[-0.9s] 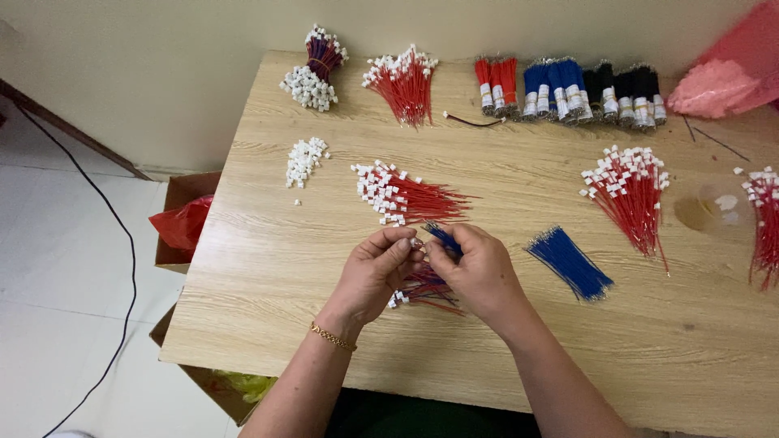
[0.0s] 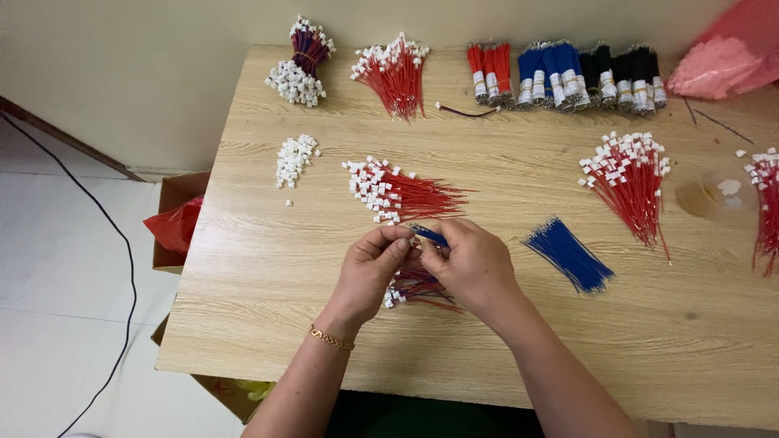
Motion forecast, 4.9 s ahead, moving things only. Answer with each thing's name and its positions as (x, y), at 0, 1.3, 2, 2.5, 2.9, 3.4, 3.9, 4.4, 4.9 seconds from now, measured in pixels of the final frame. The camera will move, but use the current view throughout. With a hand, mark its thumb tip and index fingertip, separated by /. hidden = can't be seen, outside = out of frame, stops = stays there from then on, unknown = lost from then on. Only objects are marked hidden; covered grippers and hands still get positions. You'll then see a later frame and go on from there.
bunch of blue wires: (435, 237) (492, 198) (454, 219) (439, 242) (445, 237) (441, 243) (438, 242) (435, 242) (490, 201)
red wire with white connector: hidden hidden (418, 212) (450, 227) (417, 225) (414, 245) (416, 246) (416, 248) (422, 254)
left hand: (404, 242)/(409, 234) (388, 231)/(386, 223) (391, 212)/(391, 203) (409, 237)/(413, 230) (406, 241)/(405, 226) (401, 244)/(406, 233) (404, 246)/(410, 235) (411, 248)/(415, 239) (396, 252)/(402, 242)
right hand: (424, 245)/(432, 241) (482, 200)/(470, 195) (442, 218)/(441, 229) (428, 243)/(424, 246) (431, 243)/(433, 235) (425, 245)/(430, 239) (427, 247)/(432, 246) (422, 249)/(431, 246) (474, 204)/(461, 213)

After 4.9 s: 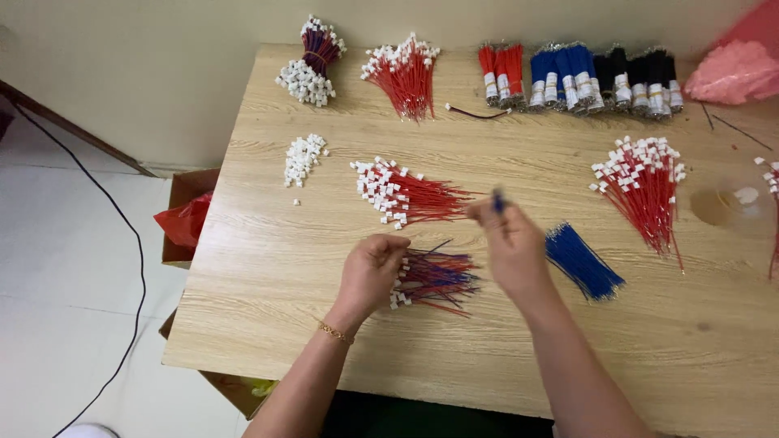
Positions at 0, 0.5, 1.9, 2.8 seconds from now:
bunch of blue wires: (499, 204) (478, 210) (450, 244) (451, 244)
red wire with white connector: hidden hidden (467, 230) (426, 249)
left hand: (403, 253)/(408, 243) (408, 202)/(403, 194) (419, 236)/(428, 233) (411, 237)/(422, 238)
right hand: (483, 207)/(469, 215) (475, 211)/(467, 220) (434, 247)/(436, 242) (438, 248)/(447, 250)

